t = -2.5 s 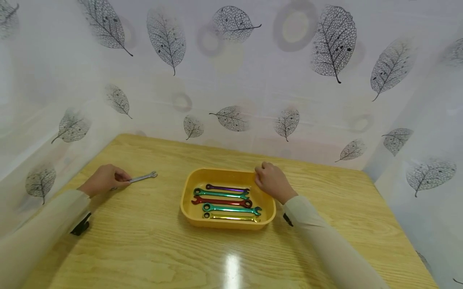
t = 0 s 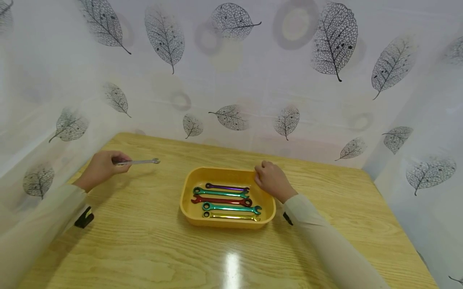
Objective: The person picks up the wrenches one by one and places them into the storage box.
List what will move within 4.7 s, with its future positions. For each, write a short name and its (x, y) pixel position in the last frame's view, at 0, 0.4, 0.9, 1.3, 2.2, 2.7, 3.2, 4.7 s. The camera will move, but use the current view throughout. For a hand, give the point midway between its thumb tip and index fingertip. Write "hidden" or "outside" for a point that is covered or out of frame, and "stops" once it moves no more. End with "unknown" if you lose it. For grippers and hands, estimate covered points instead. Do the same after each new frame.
silver wrench: (137, 162) (145, 156) (166, 155) (189, 160) (220, 177) (227, 184) (234, 179) (241, 183)
left hand: (130, 165) (137, 158) (159, 157) (180, 163) (213, 180) (219, 185) (227, 180) (236, 183)

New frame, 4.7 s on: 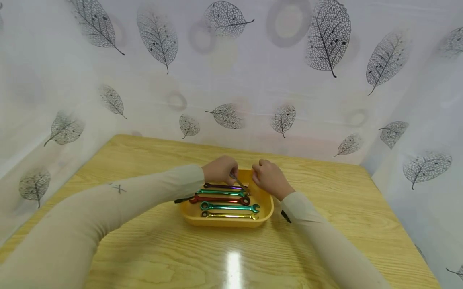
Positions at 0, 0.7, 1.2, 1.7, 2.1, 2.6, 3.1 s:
silver wrench: (238, 182) (231, 187) (228, 189) (225, 192) stops
left hand: (233, 182) (226, 186) (223, 189) (219, 192) (218, 192) (220, 193) (223, 193)

